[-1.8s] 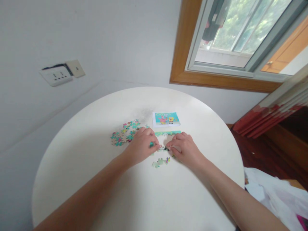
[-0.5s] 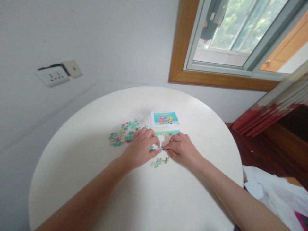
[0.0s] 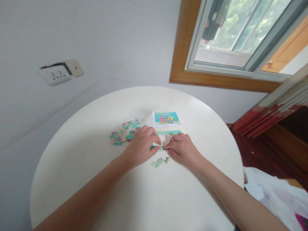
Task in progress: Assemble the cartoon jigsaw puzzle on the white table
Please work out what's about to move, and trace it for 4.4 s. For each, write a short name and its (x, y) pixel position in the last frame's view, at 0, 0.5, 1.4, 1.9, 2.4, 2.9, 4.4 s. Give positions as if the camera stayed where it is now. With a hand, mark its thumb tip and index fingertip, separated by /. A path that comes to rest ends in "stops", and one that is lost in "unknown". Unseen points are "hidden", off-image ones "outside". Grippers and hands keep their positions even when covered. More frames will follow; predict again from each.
green and yellow puzzle piece: hidden hidden (174, 155) (172, 151) (175, 142) (170, 142) (163, 147)
left hand: (158, 146)/(159, 145) (159, 145)/(160, 145) (157, 140)/(160, 138) (159, 146)/(163, 144) (163, 148)/(165, 146) (166, 144)/(167, 143) (161, 145)/(158, 146)
right hand: (169, 150)/(164, 150) (168, 150)/(164, 150) (178, 156)/(175, 154) (177, 151)/(174, 152) (178, 141)/(173, 143) (172, 141)/(170, 140) (170, 149)/(167, 147)

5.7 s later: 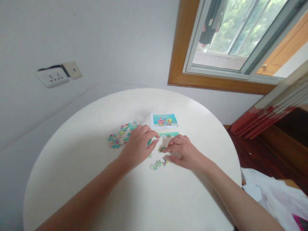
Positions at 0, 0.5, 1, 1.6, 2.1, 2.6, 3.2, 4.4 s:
purple and yellow puzzle piece: (166, 162) (167, 162) (166, 153) (159, 149) stops
left hand: (156, 140)/(158, 139) (158, 147)/(162, 146) (163, 155)/(163, 157) (155, 146)/(153, 150) (156, 148)/(153, 153) (161, 152)/(156, 149) (157, 146)/(154, 150) (156, 151)/(157, 147)
right hand: (167, 160)/(163, 153) (171, 162)/(167, 162) (171, 154)/(169, 155) (169, 152)/(164, 149) (169, 151)/(166, 150) stops

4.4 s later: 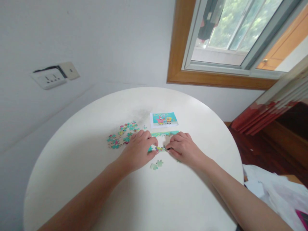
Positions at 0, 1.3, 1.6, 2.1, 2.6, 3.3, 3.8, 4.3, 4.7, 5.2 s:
light green puzzle piece: (160, 163) (160, 163) (160, 163) (159, 163) (164, 163) (174, 144) (175, 144) (175, 145) stops
left hand: (156, 151)/(156, 146) (155, 147)/(156, 148) (156, 148)/(156, 147) (153, 138)/(152, 139) (157, 145)/(158, 144) (161, 152)/(172, 151) (162, 152)/(172, 151) (162, 152)/(171, 151) (163, 152)/(171, 152) (156, 140)/(161, 135)
right hand: (169, 151)/(166, 150) (169, 150)/(166, 150) (169, 151)/(166, 150) (162, 167)/(160, 161) (169, 164)/(166, 163) (178, 143)/(174, 144) (174, 143)/(175, 145) (179, 142)/(177, 145) (179, 146)/(177, 148) (183, 163)/(181, 159)

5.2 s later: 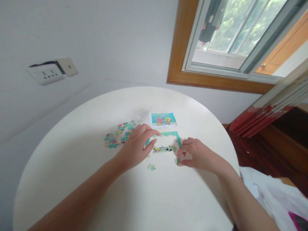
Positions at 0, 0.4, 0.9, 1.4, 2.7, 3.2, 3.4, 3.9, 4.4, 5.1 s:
light green knobbed puzzle piece: (178, 161) (177, 161) (170, 158) (151, 148) (153, 150) (153, 152) (153, 152) (151, 154) stops
left hand: (154, 140)/(160, 136) (155, 143)/(160, 140) (167, 158)/(169, 160) (147, 146)/(145, 147) (151, 148)/(149, 149) (149, 143)/(150, 143) (146, 148)/(147, 147) (146, 156)/(147, 152) (146, 156)/(147, 153) (144, 156)/(146, 153)
right hand: (181, 164)/(179, 160) (180, 165)/(178, 162) (172, 159)/(173, 160) (167, 152)/(165, 149) (164, 158)/(158, 152) (163, 158)/(158, 151) (160, 160)/(155, 150) (159, 168)/(154, 155) (158, 169)/(153, 155) (157, 156)/(154, 153)

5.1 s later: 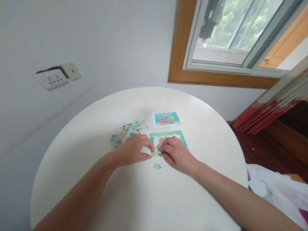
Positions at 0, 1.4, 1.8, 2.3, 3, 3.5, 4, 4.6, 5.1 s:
left hand: (149, 155)/(152, 152) (150, 145)/(152, 145) (146, 139)/(148, 140) (149, 145)/(150, 143) (149, 146)/(150, 144) (149, 146)/(150, 144) (150, 146)/(150, 145) (149, 146)/(150, 146) (147, 155)/(148, 153)
right hand: (162, 155)/(159, 152) (161, 157)/(159, 151) (164, 153)/(162, 149) (154, 158)/(154, 154) (155, 155)/(155, 154) (156, 154)/(154, 154) (158, 158)/(157, 151) (163, 155)/(162, 152) (156, 161)/(155, 153)

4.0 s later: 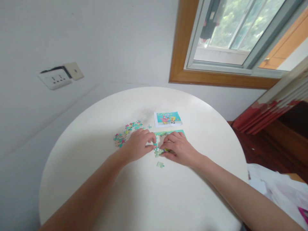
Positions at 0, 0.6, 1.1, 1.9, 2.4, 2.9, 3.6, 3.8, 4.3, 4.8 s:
light green knobbed puzzle piece: (159, 151) (158, 153) (157, 154) (158, 153) (158, 154) (158, 153) (170, 144) (171, 144) (189, 145) (186, 146)
left hand: (152, 146)/(153, 144) (152, 146)/(152, 145) (150, 154)/(151, 152) (152, 155)/(154, 152) (152, 155)/(154, 152) (154, 152)/(154, 153) (168, 145)/(167, 148) (167, 142)/(167, 146) (183, 160)/(189, 150) (179, 162)/(185, 152)
right hand: (161, 157)/(160, 150) (166, 154)/(164, 151) (159, 159)/(158, 152) (159, 158)/(159, 152) (159, 158)/(159, 153) (159, 158)/(159, 152) (173, 144)/(174, 149) (175, 142)/(177, 147) (192, 141)/(193, 145) (187, 143)/(190, 147)

